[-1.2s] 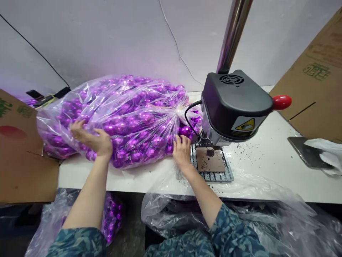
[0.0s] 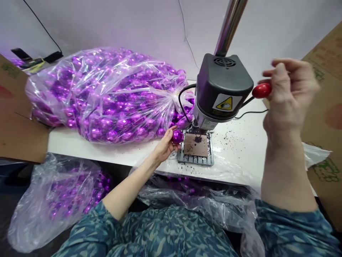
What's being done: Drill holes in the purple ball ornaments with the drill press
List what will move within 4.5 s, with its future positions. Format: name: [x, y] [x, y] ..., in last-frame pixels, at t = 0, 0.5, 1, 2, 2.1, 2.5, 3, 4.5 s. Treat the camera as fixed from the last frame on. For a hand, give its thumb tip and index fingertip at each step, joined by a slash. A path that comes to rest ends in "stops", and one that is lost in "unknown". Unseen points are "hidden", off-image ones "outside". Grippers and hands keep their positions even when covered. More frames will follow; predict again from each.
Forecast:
drill press lever with red knob: [261, 91] [259, 92] [257, 94] [258, 93] [257, 92] [254, 99] [246, 124] [244, 118]
purple ball ornament: [177, 136] [186, 140] [191, 138] [197, 143] [197, 142] [197, 143] [197, 143] [192, 160]
left hand: [175, 130]/[178, 128] [187, 137]/[187, 133] [193, 138]/[192, 130] [198, 149]/[197, 137] [198, 148]/[197, 137] [199, 149]/[197, 137] [199, 149]/[196, 137] [197, 168]/[193, 157]

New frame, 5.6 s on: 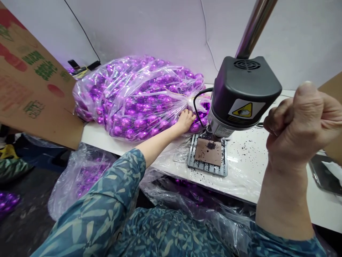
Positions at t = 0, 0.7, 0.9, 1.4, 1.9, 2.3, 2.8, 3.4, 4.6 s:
drill press lever with red knob: [268, 123] [268, 127] [269, 127] [272, 129] [272, 130] [267, 134] [259, 138] [267, 123] [268, 131]
purple ball ornament: hidden [186, 136] [195, 142] [206, 144] [210, 150] [210, 150] [209, 150] [204, 144] [210, 150]
left hand: [190, 122]/[194, 118] [184, 131]/[187, 133] [194, 139]/[192, 135] [207, 147]/[203, 139] [210, 156]/[208, 144] [210, 157]/[208, 144] [210, 157]/[208, 144] [205, 148]/[203, 138] [211, 158]/[208, 145]
right hand: [308, 84]/[286, 123] [308, 85]/[282, 123] [307, 88]/[282, 125] [310, 94]/[284, 128] [310, 95]/[283, 129] [299, 107]/[279, 142] [284, 135]/[273, 161] [296, 76]/[290, 112] [303, 97]/[283, 128]

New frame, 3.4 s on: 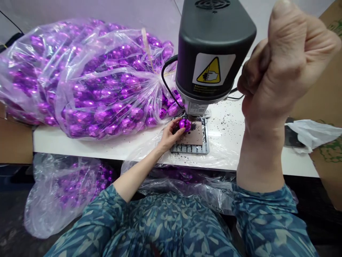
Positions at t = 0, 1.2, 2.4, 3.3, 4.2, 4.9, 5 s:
drill press lever with red knob: [242, 86] [242, 94] [233, 109] [241, 97] [242, 87] stops
purple ball ornament: [185, 125] [192, 130] [191, 130] [190, 129] [175, 136] hidden hidden
left hand: [186, 129]/[183, 119] [193, 138]/[189, 125] [193, 138]/[189, 125] [193, 136]/[187, 125] [170, 133]/[177, 134] [171, 140]/[180, 137] [167, 114]/[174, 112]
right hand: outside/[268, 63] [290, 22]/[260, 88] [258, 107]/[250, 131] [273, 47]/[255, 100] unknown

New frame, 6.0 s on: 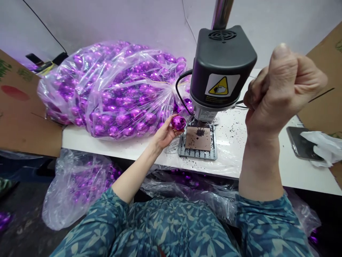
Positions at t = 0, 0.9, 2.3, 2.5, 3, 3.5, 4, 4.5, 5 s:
drill press lever with red knob: [248, 99] [250, 102] [238, 120] [238, 120] [247, 102] [247, 100] [249, 100] [249, 103] [249, 104]
purple ball ornament: [178, 124] [199, 136] [199, 136] [199, 136] [194, 141] hidden hidden hidden hidden
left hand: [174, 116]/[178, 116] [201, 142]/[197, 130] [201, 142]/[197, 131] [201, 142]/[197, 131] [201, 148]/[194, 138] [183, 152]/[188, 150] [183, 119]/[180, 117] [180, 123]/[185, 124] [192, 134]/[189, 127]
right hand: [281, 45]/[261, 93] [285, 51]/[264, 94] [243, 125]/[252, 144] [242, 128]/[248, 146] [275, 59]/[266, 96] [276, 51]/[265, 92] [279, 52]/[266, 95] [275, 60]/[264, 99] [278, 60]/[261, 99]

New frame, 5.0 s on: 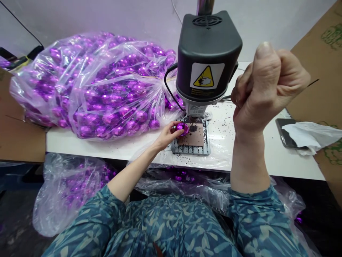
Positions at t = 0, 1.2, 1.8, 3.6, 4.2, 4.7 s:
drill press lever with red knob: [236, 95] [234, 100] [228, 112] [237, 92] [237, 95] [235, 95]
purple ball ornament: [182, 129] [192, 132] [192, 132] hidden hidden hidden
purple ball ornament: hidden hidden hidden [168, 105] [174, 125] [178, 132]
left hand: [184, 130]/[182, 123] [194, 138]/[192, 126] [194, 138]/[191, 126] [171, 105]/[168, 100] [170, 118]/[178, 123] [175, 128]/[178, 127]
right hand: [263, 44]/[249, 89] [261, 60]/[250, 103] [240, 114]/[246, 135] [264, 43]/[252, 93] [265, 47]/[249, 93] [267, 49]/[254, 97]

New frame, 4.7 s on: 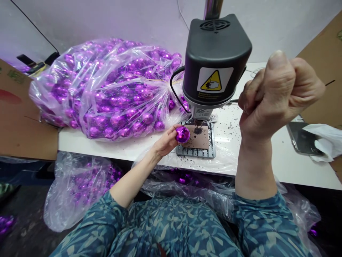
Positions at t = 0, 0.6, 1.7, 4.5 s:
drill press lever with red knob: [243, 99] [245, 102] [268, 68] [267, 60]
purple ball ornament: [183, 135] [187, 141] [190, 159] [182, 160]
clear plastic bag with a few ornaments: [192, 186] [192, 186] [192, 186] [217, 189]
left hand: [180, 130]/[183, 129] [189, 150]/[182, 137] [189, 162]/[184, 149] [179, 155]/[185, 152]
right hand: [279, 53]/[264, 101] [277, 60]/[261, 100] [273, 57]/[247, 42] [198, 193]/[201, 185]

